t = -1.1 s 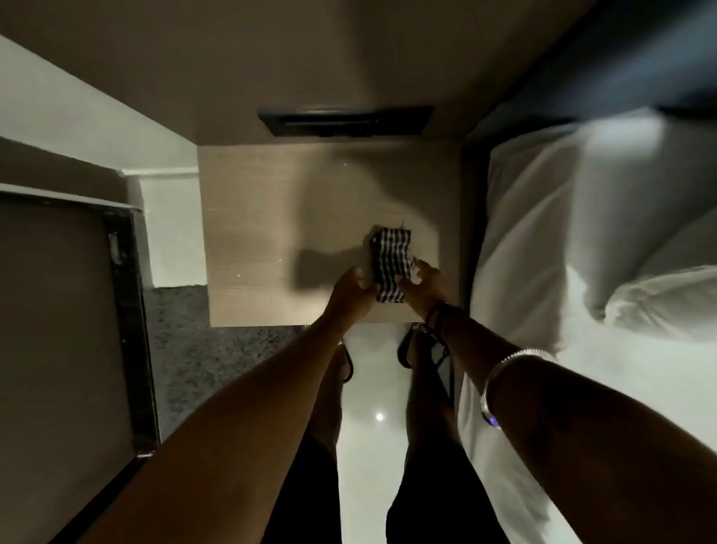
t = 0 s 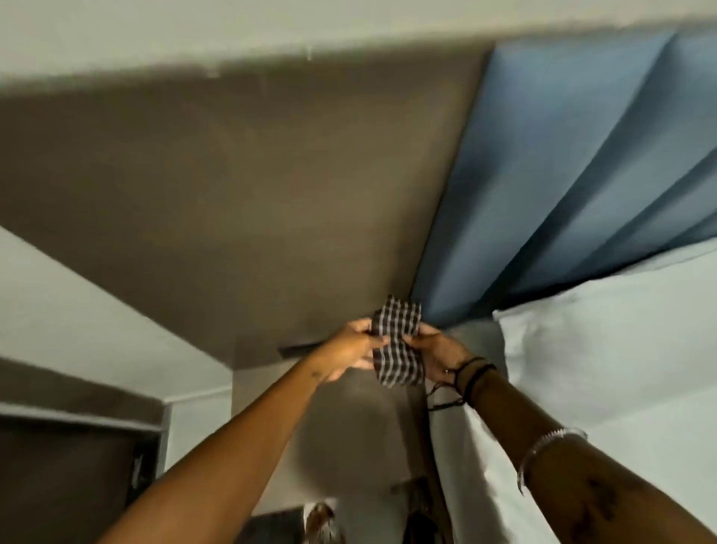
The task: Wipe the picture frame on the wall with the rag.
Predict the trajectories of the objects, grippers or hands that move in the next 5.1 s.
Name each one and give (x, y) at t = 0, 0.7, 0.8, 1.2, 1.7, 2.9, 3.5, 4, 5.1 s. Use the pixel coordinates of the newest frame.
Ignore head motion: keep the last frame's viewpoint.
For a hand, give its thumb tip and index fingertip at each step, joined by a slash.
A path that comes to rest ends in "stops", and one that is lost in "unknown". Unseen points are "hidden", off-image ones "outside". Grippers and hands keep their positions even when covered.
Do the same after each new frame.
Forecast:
black and white checkered rag: (398, 342) outside outside hidden hidden hidden hidden hidden hidden
right hand: (401, 344)/(388, 329) outside outside unknown

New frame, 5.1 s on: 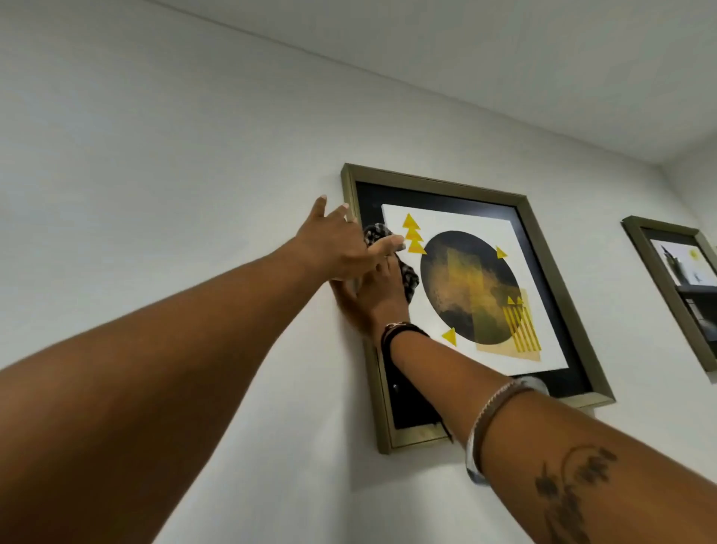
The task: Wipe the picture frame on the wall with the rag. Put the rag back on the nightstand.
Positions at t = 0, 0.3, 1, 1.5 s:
black and white checkered rag: (392, 258) (389, 265) (371, 520) hidden
left hand: (397, 241)/(356, 234) (389, 246)/(351, 227) (308, 450)/(313, 469) unknown
right hand: (332, 267)/(358, 238) (335, 285)/(362, 253) (382, 520)/(371, 478) unknown

